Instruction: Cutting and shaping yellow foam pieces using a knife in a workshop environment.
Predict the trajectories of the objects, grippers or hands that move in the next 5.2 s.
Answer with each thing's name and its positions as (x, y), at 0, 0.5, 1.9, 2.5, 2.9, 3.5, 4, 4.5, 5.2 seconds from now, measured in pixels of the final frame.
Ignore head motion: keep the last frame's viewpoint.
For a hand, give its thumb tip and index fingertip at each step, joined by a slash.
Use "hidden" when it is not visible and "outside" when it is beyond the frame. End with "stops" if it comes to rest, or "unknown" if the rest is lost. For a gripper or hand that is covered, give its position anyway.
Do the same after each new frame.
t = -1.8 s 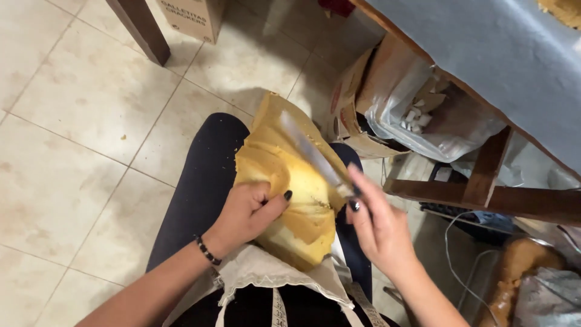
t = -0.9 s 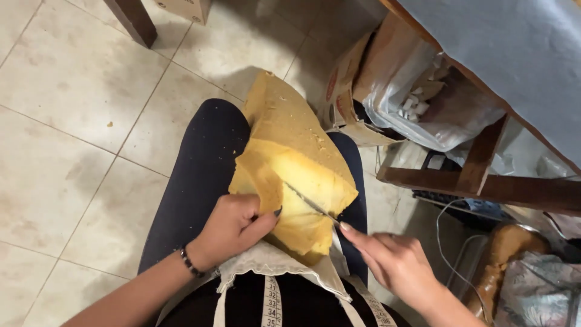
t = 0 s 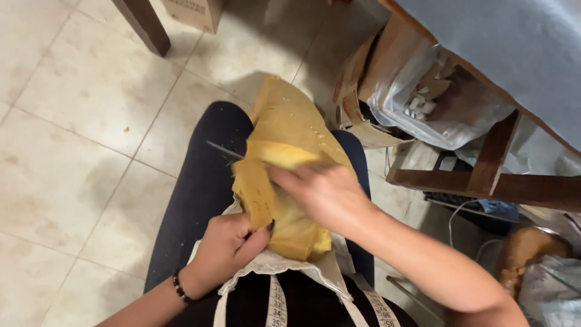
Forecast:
kitchen knife: (231, 153) (329, 242) (312, 201) (253, 179) (340, 258) (255, 184) (346, 277) (253, 190) (326, 227)
yellow foam block: (290, 132) (300, 151) (294, 150) (295, 151) (302, 161) (300, 158) (302, 173) (302, 167) (316, 175)
yellow foam slice: (271, 211) (261, 227) (259, 228) (266, 238) (259, 253) (258, 251) (250, 264) (253, 263) (262, 235)
left hand: (268, 230)/(243, 245) (251, 257)/(225, 270) (255, 227)/(265, 213) (259, 245)/(243, 256) (245, 263)/(231, 275) (246, 263)/(230, 272) (231, 278)/(213, 296) (239, 275)/(221, 291) (247, 240)/(249, 233)
right hand: (312, 181)/(266, 166) (379, 284)/(358, 261) (351, 242)/(340, 224) (315, 201)/(278, 189) (384, 290)/(360, 273) (311, 211)/(274, 194) (385, 312)/(365, 293) (313, 220)/(278, 204) (361, 262)/(348, 243)

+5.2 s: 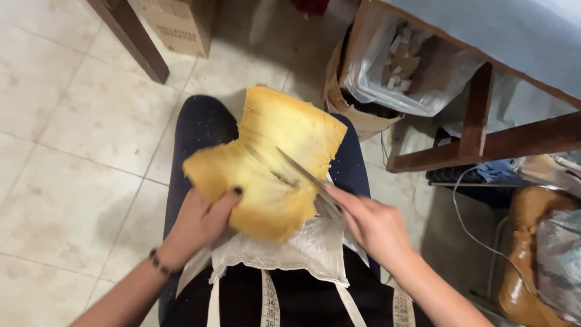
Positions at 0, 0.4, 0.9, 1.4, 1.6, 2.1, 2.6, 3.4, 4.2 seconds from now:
kitchen knife: (310, 179) (268, 86) (296, 61) (311, 81) (280, 143) (279, 174) (273, 148) (291, 206) (285, 207)
yellow foam block: (292, 129) (292, 101) (287, 124) (293, 131) (307, 130) (306, 132) (305, 128) (299, 134) (300, 136)
yellow foam slice: (252, 189) (258, 153) (247, 134) (229, 170) (231, 177) (221, 183) (220, 186) (200, 203) (203, 209)
left hand: (238, 191)/(241, 190) (244, 133)/(242, 148) (237, 106)/(232, 121) (221, 171)/(225, 168) (218, 182)/(223, 189) (204, 184)/(214, 178) (196, 197)/(206, 180) (179, 217)/(190, 202) (184, 224)/(195, 204)
right hand: (347, 207)/(330, 188) (296, 116)/(286, 96) (310, 104)/(310, 81) (322, 125)/(322, 99) (310, 169)/(292, 147) (304, 210)/(293, 183) (313, 185)/(287, 156) (317, 224)/(297, 202) (321, 230)/(296, 208)

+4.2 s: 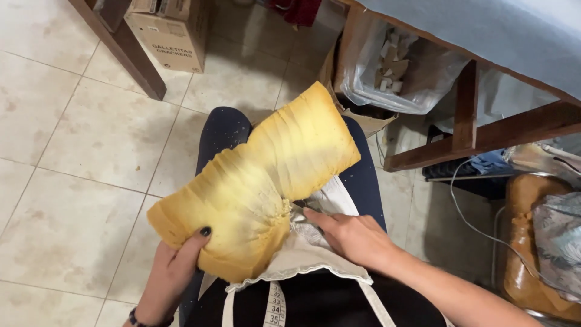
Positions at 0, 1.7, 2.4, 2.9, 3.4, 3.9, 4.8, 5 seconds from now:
kitchen knife: (298, 209) (355, 158) (329, 162) (348, 158) (290, 138) (302, 81) (303, 82) (302, 86)
yellow foam block: (305, 140) (295, 140) (295, 140) (295, 140) (291, 120) (296, 77) (296, 82) (296, 83)
yellow foam slice: (222, 214) hidden outside hidden hidden hidden hidden hidden
right hand: (334, 228)/(308, 209) (372, 190)/(367, 166) (344, 186)/(339, 171) (359, 191)/(359, 171) (303, 160)/(306, 135) (311, 108)/(314, 86) (310, 109)/(315, 88) (308, 114)/(314, 92)

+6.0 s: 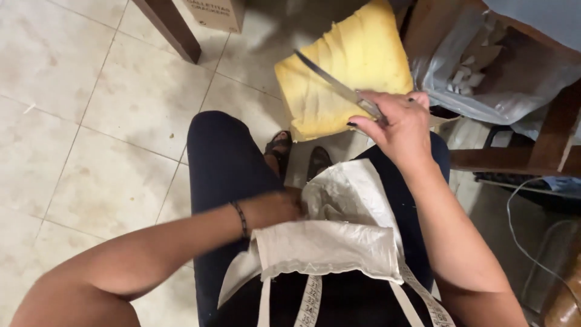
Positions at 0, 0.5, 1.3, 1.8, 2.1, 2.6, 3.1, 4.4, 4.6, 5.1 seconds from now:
kitchen knife: (343, 89) (335, 97) (374, 112) (444, 76) (422, 59) (417, 107) (410, 121) (386, 186) (388, 188) (377, 218)
yellow foam block: (345, 74) (341, 83) (342, 142) (334, 82) (324, 134) (323, 144) (306, 143) (308, 145) (311, 145) (310, 136)
left hand: (296, 221)/(291, 221) (259, 152)/(243, 98) (311, 188)/(329, 165) (282, 114)/(305, 86) (275, 152)/(301, 138) (269, 128)/(285, 119) (386, 178)/(386, 134) (366, 156)/(369, 153) (372, 156)/(374, 152) (366, 128)/(365, 125)
right hand: (349, 125)/(360, 95) (358, 121)/(350, 119) (375, 152)/(378, 150) (432, 113)/(433, 103) (410, 95)/(411, 75) (405, 134)/(392, 128) (397, 143)/(389, 136) (395, 214)/(387, 192) (394, 219)/(388, 197) (385, 244)/(374, 219)

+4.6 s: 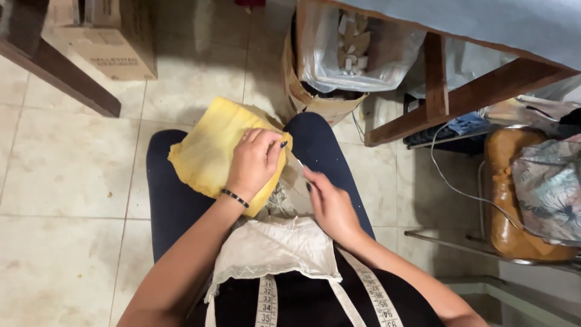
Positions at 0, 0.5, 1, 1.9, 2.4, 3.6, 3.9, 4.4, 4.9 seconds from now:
kitchen knife: (298, 163) (297, 192) (322, 175) (301, 151) (252, 111) (331, 165) (284, 160) (271, 156) (312, 167)
yellow foam block: (227, 150) (225, 145) (228, 141) (245, 147) (239, 149) (241, 148) (239, 151) stops
left hand: (278, 142)/(279, 138) (267, 121)/(265, 118) (297, 162)/(269, 151) (288, 133)/(261, 150) (277, 145)/(257, 156) (284, 148)/(271, 161) (264, 159)/(245, 174) (259, 155)/(248, 174) (249, 154)/(245, 178)
right hand: (310, 188)/(300, 171) (310, 212)/(295, 194) (343, 207)/(334, 182) (318, 170)/(306, 155) (286, 145)/(279, 140) (356, 202)/(346, 179) (302, 182)/(289, 160) (292, 175)/(276, 159) (342, 201)/(326, 176)

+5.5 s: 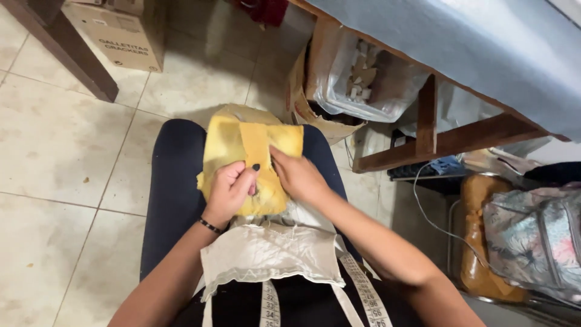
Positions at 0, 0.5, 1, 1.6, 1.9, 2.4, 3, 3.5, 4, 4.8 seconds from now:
kitchen knife: (271, 153) (319, 223) (312, 144) (293, 112) (283, 102) (288, 108) (300, 129) (246, 146) (298, 224) (254, 179)
yellow foam block: (251, 159) (255, 162) (252, 157) (266, 156) (269, 157) (261, 161) (264, 147) (267, 136) (271, 149) (269, 154)
left hand: (257, 169)/(254, 190) (253, 160)/(243, 180) (309, 178)/(288, 172) (271, 160)/(240, 175) (277, 151)/(261, 169) (280, 185)/(296, 167) (268, 186)/(267, 189) (269, 190)/(265, 193) (240, 193)/(232, 210) (232, 213)/(228, 213)
right hand: (272, 162)/(264, 148) (348, 252)/(331, 229) (310, 179)/(317, 162) (287, 151)/(301, 127) (285, 142)/(291, 116) (287, 149)/(295, 126) (321, 172)/(315, 138) (266, 169)/(248, 148) (341, 252)/(313, 230) (295, 221)/(277, 204)

